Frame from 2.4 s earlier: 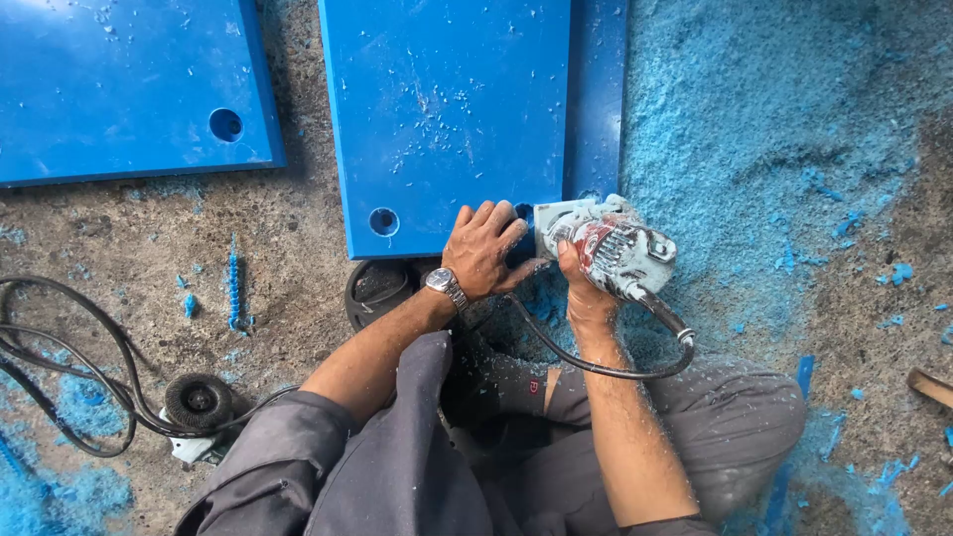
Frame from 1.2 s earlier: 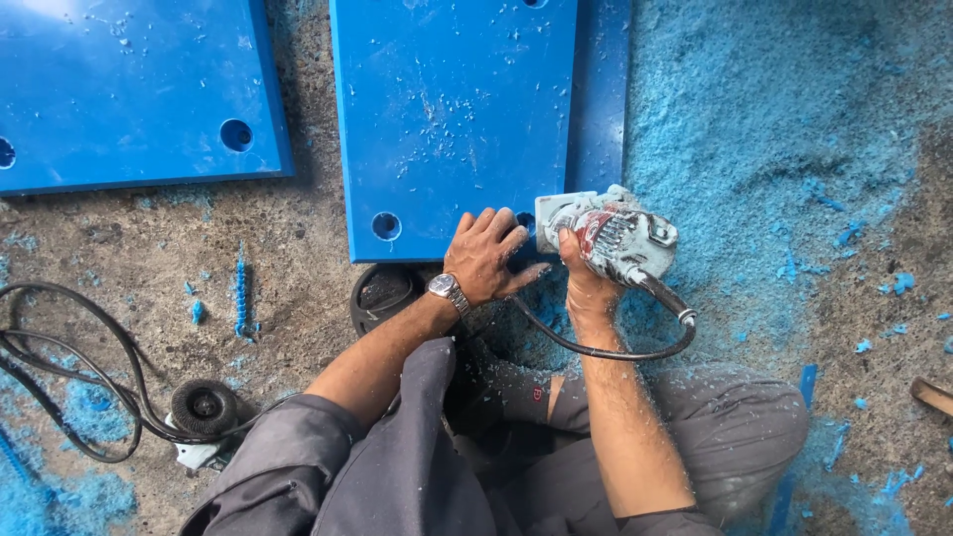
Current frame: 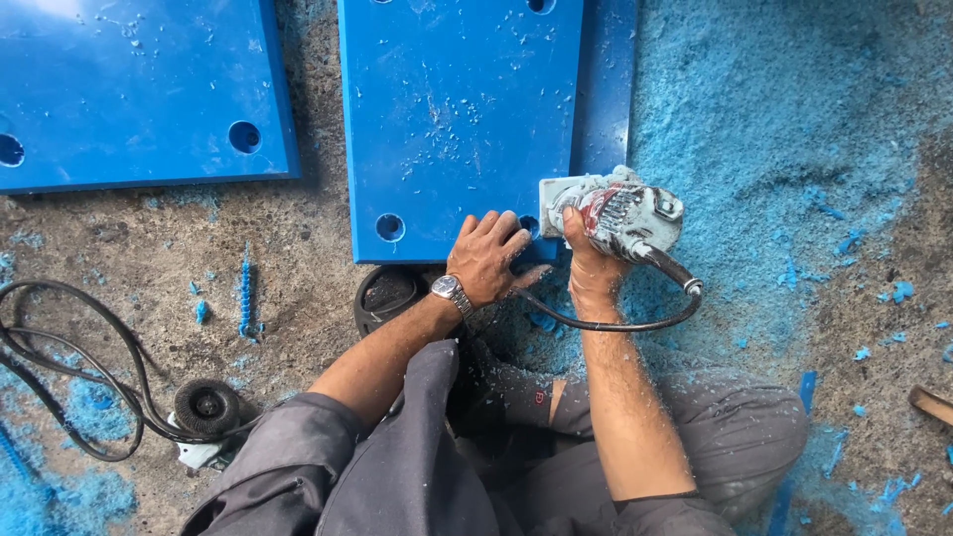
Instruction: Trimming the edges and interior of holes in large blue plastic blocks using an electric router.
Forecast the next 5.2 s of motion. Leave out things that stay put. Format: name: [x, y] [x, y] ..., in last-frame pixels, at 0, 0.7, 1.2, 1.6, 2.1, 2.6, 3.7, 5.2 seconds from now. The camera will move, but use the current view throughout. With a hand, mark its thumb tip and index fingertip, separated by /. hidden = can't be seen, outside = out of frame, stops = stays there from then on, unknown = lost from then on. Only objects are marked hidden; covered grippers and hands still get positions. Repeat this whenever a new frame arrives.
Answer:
red and grey electric router: [618, 216] [619, 198] [620, 190] [622, 181] [623, 172] [626, 162] [629, 137] [639, 108]
right hand: [568, 218]/[612, 192] [570, 202]/[618, 175] [570, 192]/[615, 168] [571, 184]/[615, 159] [572, 175]/[619, 151] [573, 164]/[622, 139] [574, 139]/[632, 108] [582, 114]/[641, 84]

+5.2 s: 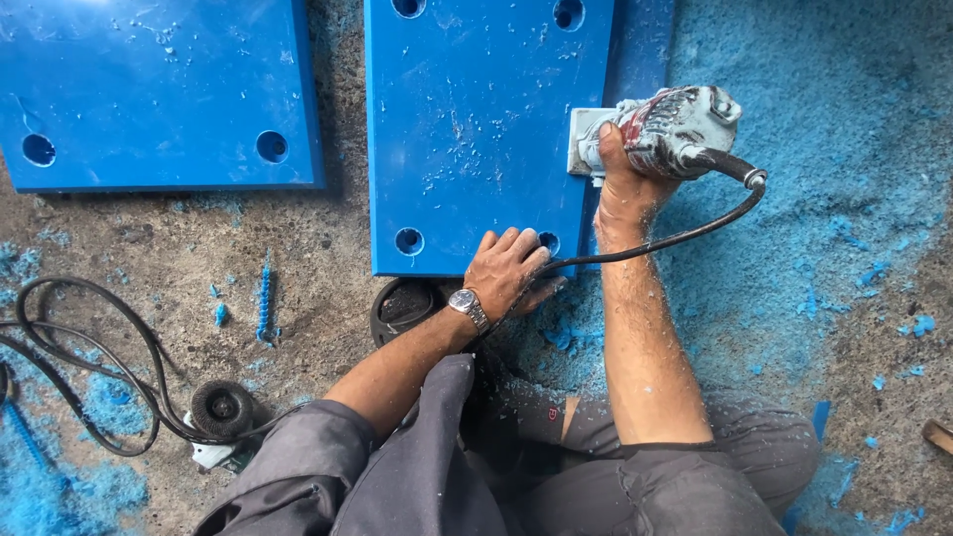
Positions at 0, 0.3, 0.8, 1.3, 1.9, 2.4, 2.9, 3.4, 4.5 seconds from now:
red and grey electric router: [661, 134] [665, 128] [669, 119] [674, 110] [679, 96] [682, 84] [682, 69] [684, 62] [666, 141]
blue plastic block with four holes: [484, 128] [485, 129] [485, 128] [485, 129] [485, 130] [485, 129] [484, 129] [483, 130] [476, 168]
left hand: [557, 281]/[543, 256] [559, 282]/[544, 257] [558, 282]/[546, 257] [559, 283]/[545, 261] [559, 285]/[548, 259] [560, 286]/[547, 259] [559, 285]/[546, 259] [558, 285]/[545, 257] [523, 129]/outside
right hand: [605, 137]/[664, 111] [607, 132]/[677, 105] [611, 123]/[680, 94] [612, 111]/[680, 84] [618, 100]/[683, 73] [618, 88]/[680, 61] [620, 79]/[687, 52] [621, 75]/[686, 47] [606, 141]/[673, 105]

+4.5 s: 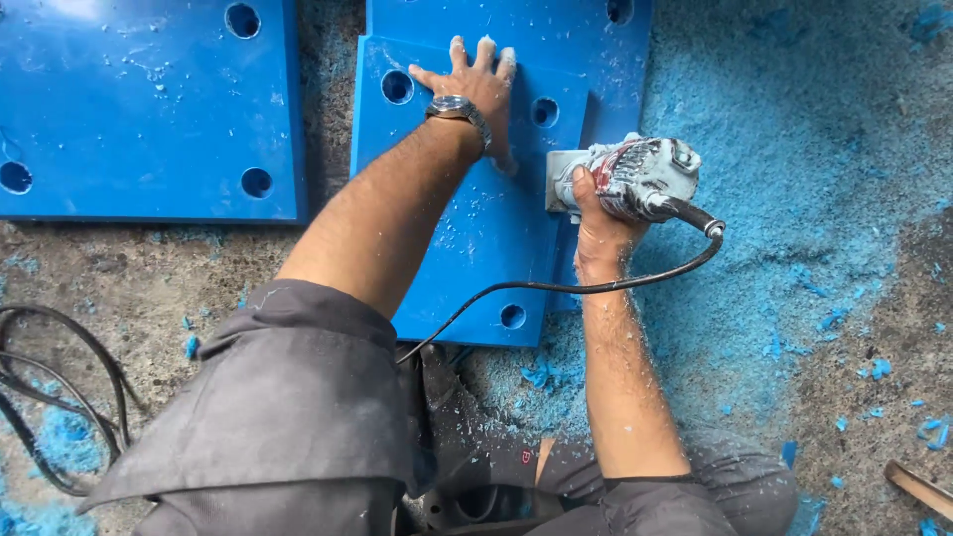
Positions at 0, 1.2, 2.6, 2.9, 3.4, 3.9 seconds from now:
red and grey electric router: [630, 179] [653, 153] [666, 124] [666, 120] [671, 107] [673, 96]
left hand: [502, 167]/[509, 52] [519, 147]/[538, 42] [521, 147]/[537, 41] [519, 145]/[537, 41] [524, 149]/[538, 38] [524, 152]/[539, 37]
right hand: [577, 177]/[635, 147] [595, 152]/[657, 128] [603, 124]/[670, 99] [605, 121]/[669, 96] [610, 109]/[675, 86] [613, 98]/[668, 75]

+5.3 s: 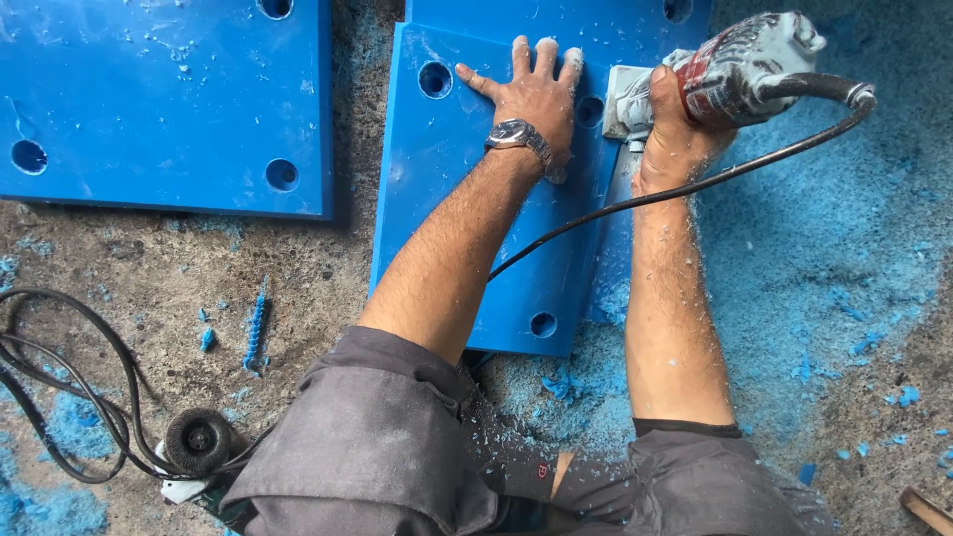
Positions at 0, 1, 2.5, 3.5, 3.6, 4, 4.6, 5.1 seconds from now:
red and grey electric router: [721, 79] [727, 62] [729, 51] [755, 366] [754, 382] [704, 429] [640, 391] [635, 385]
blue plastic block with four holes: [493, 204] [493, 203] [496, 208] [482, 220] [490, 221] [454, 218] [462, 214] [474, 219]
left hand: [551, 153]/[572, 50] [551, 148]/[576, 49] [555, 157]/[576, 57] [590, 271]/[610, 216] [585, 307]/[612, 259] [531, 336]/[542, 311] [463, 352]/[489, 317] [529, 367]/[554, 309]
right hand: [657, 86]/[707, 69] [663, 67]/[712, 48] [670, 55]/[729, 28] [719, 349]/[777, 333] [721, 370]/[785, 357] [665, 421]/[716, 391] [596, 387]/[650, 360] [587, 378]/[642, 354]

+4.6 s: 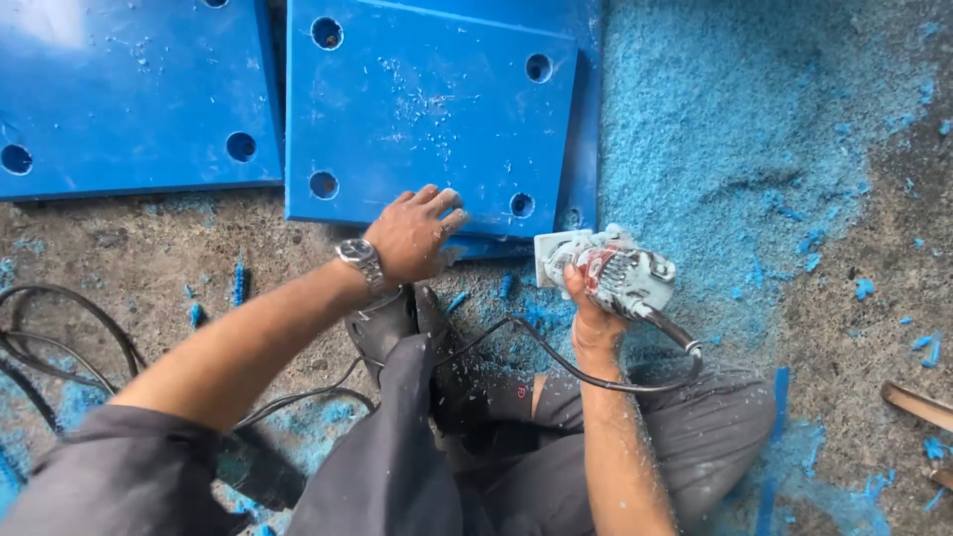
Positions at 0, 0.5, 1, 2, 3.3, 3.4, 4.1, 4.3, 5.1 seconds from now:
red and grey electric router: [610, 271] [603, 264] [590, 268] [597, 260] [603, 252] [604, 250] [606, 242] [607, 239] [608, 227]
left hand: [446, 257]/[466, 222] [509, 264]/[524, 205] [513, 285]/[537, 222] [521, 279]/[533, 213] [527, 271]/[523, 219] stops
right hand: [570, 272]/[619, 243] [559, 264]/[609, 236] [548, 269]/[585, 247] [553, 262]/[591, 237] [558, 252]/[599, 229] [559, 251]/[597, 231] [561, 244]/[597, 222] [561, 242]/[599, 219] [563, 227]/[608, 203]

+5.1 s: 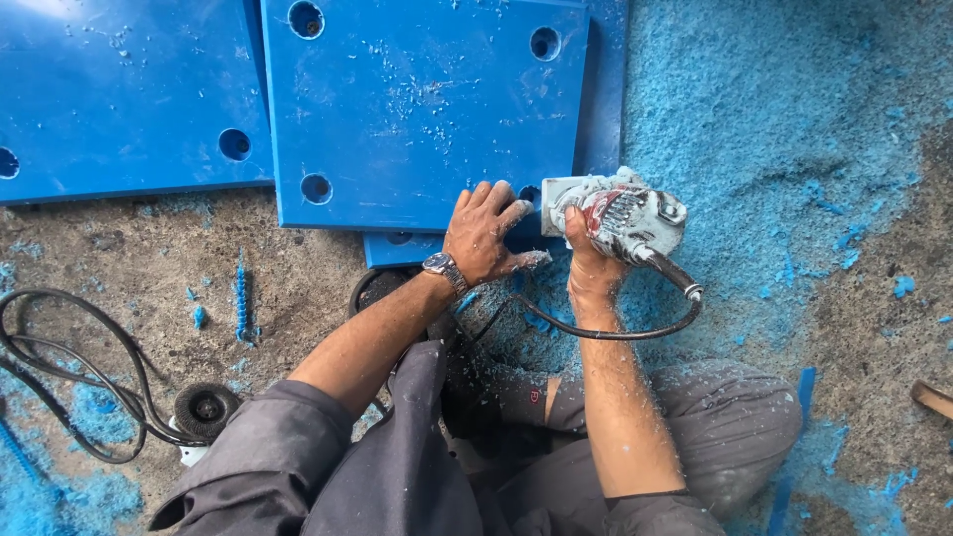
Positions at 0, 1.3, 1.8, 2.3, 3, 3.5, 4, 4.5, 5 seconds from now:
red and grey electric router: [619, 216] [625, 188] [626, 176] [628, 165] [630, 149] [633, 135] [637, 123] [637, 113] [628, 184]
blue plastic block with four holes: [424, 115] [422, 113] [420, 111] [420, 111] [420, 112] [419, 111] [418, 110] [419, 111] [421, 151]
left hand: [536, 261]/[529, 209] [540, 258]/[528, 205] [540, 258]/[528, 204] [541, 259]/[526, 203] [532, 260]/[528, 202] [531, 263]/[528, 200] [538, 257]/[528, 199] [530, 251]/[527, 202] [520, 272]/[525, 248]
right hand: [571, 217]/[620, 190] [575, 189]/[616, 166] [573, 177]/[619, 154] [575, 165]/[622, 142] [576, 149]/[633, 123] [576, 137]/[634, 109] [579, 124]/[632, 100] [579, 116]/[641, 87] [579, 186]/[643, 155]

